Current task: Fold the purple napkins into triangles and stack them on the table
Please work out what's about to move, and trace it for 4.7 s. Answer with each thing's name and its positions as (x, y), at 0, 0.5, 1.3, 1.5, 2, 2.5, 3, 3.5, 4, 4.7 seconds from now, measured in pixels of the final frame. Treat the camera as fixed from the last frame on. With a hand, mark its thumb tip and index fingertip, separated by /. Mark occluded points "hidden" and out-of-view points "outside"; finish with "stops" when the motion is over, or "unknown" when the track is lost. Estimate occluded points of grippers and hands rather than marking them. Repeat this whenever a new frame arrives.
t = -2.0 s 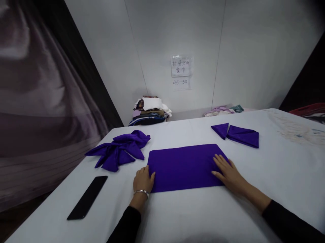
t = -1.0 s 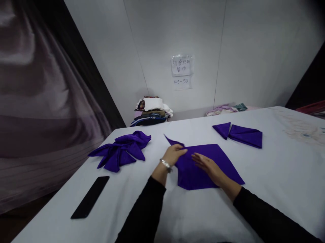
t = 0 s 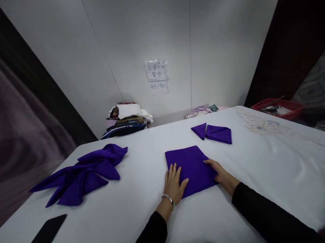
purple napkin: (190, 169) (191, 169) (189, 169) (190, 169) (190, 168) (190, 169) (191, 168) (193, 179) stops
left hand: (186, 178)/(181, 167) (187, 180)/(181, 169) (186, 180)/(179, 169) (185, 181)/(180, 170) (184, 195)/(187, 192) (180, 198)/(185, 194) (176, 194)/(181, 191) (170, 211)/(176, 202) (189, 211)/(182, 187) (189, 212)/(180, 187)
right hand: (202, 162)/(198, 158) (202, 158)/(195, 149) (204, 168)/(200, 158) (210, 168)/(206, 160) (221, 179)/(214, 177) (224, 181)/(216, 182) (221, 181)/(220, 185) (221, 204)/(214, 201) (165, 202)/(156, 184) (174, 154)/(173, 147)

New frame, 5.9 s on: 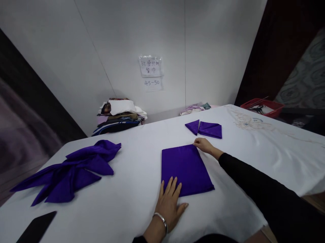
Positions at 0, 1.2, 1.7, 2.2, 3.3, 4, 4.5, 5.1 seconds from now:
purple napkin: (184, 169) (185, 171) (185, 171) (184, 171) (185, 171) (184, 172) (171, 174) (170, 176)
right hand: (194, 144)/(194, 145) (196, 147)/(194, 146) (172, 166)/(172, 154) (189, 164)/(191, 153) (184, 161)/(185, 150) (206, 158)/(199, 152) (199, 181)/(188, 173) (154, 176)/(150, 165)

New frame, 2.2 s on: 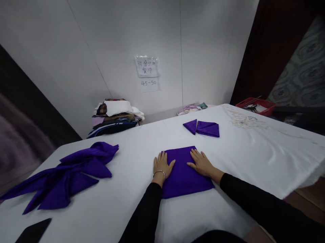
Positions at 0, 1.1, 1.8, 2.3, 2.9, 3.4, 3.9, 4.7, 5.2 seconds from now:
purple napkin: (184, 171) (185, 171) (184, 171) (171, 174) (170, 176) (172, 175) (169, 172) (160, 174) (162, 183)
left hand: (174, 160)/(166, 153) (181, 168)/(175, 158) (191, 196)/(195, 184) (150, 187)/(159, 179) (155, 176)/(149, 167) unknown
right hand: (188, 163)/(190, 152) (184, 160)/(184, 150) (205, 157)/(198, 151) (199, 179)/(188, 173) (154, 177)/(149, 166) (167, 152)/(167, 145) (192, 160)/(189, 156) (188, 186)/(177, 173) (181, 189)/(173, 194)

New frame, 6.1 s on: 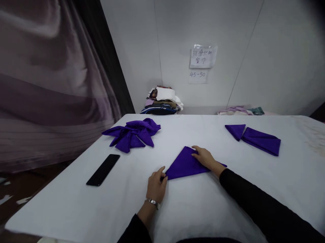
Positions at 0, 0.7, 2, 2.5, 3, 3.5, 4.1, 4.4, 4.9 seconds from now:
purple napkin: (189, 164) (189, 164) (201, 181) (203, 184) (202, 184) (199, 183) (197, 183) stops
left hand: (164, 177)/(166, 167) (164, 178)/(166, 169) (166, 175)/(165, 179) (171, 183)/(171, 188) (168, 182)/(168, 185) (166, 181)/(166, 183) (162, 183)/(163, 183) stops
right hand: (193, 154)/(191, 147) (195, 154)/(193, 148) (218, 165)/(217, 164) (185, 180)/(177, 170) (185, 178)/(179, 172) (194, 155)/(192, 151) (195, 159)/(197, 150) (168, 189)/(164, 170) (178, 173)/(178, 157)

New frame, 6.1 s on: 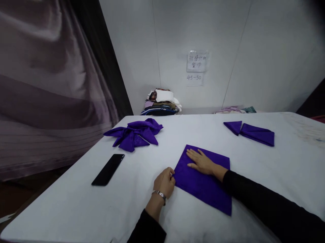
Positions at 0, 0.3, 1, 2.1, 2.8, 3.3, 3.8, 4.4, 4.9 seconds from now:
purple napkin: (204, 175) (204, 174) (206, 176) (202, 165) (202, 157) stops
left hand: (170, 179)/(174, 175) (171, 179)/(174, 175) (196, 153)/(194, 147) (184, 153)/(182, 148) (213, 180)/(213, 178) (218, 187)/(215, 179) (215, 183)/(215, 183) (216, 180)/(215, 182) (205, 175)/(206, 172)
right hand: (188, 166)/(185, 154) (206, 159)/(205, 148) (189, 164)/(186, 151) (223, 151)/(222, 151) (226, 181)/(221, 178) (224, 178)/(220, 178) (224, 183)/(218, 182) (224, 185)/(217, 176) (223, 170)/(222, 174)

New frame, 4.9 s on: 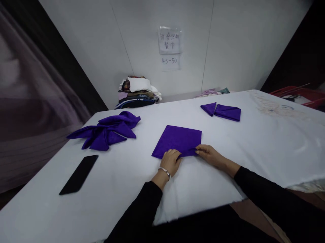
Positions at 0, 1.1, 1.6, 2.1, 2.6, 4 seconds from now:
purple napkin: (179, 141) (172, 138) (171, 139) (171, 138) (170, 138) (171, 135)
left hand: (181, 159)/(182, 155) (162, 150)/(157, 141) (157, 148)/(154, 142) (154, 148)/(153, 144) (154, 149)/(153, 146) (175, 135)/(170, 130)
right hand: (196, 151)/(196, 154) (174, 128)/(173, 129) (170, 128)/(170, 127) (170, 128)/(170, 126) (170, 128)/(171, 125) (186, 120)/(187, 116)

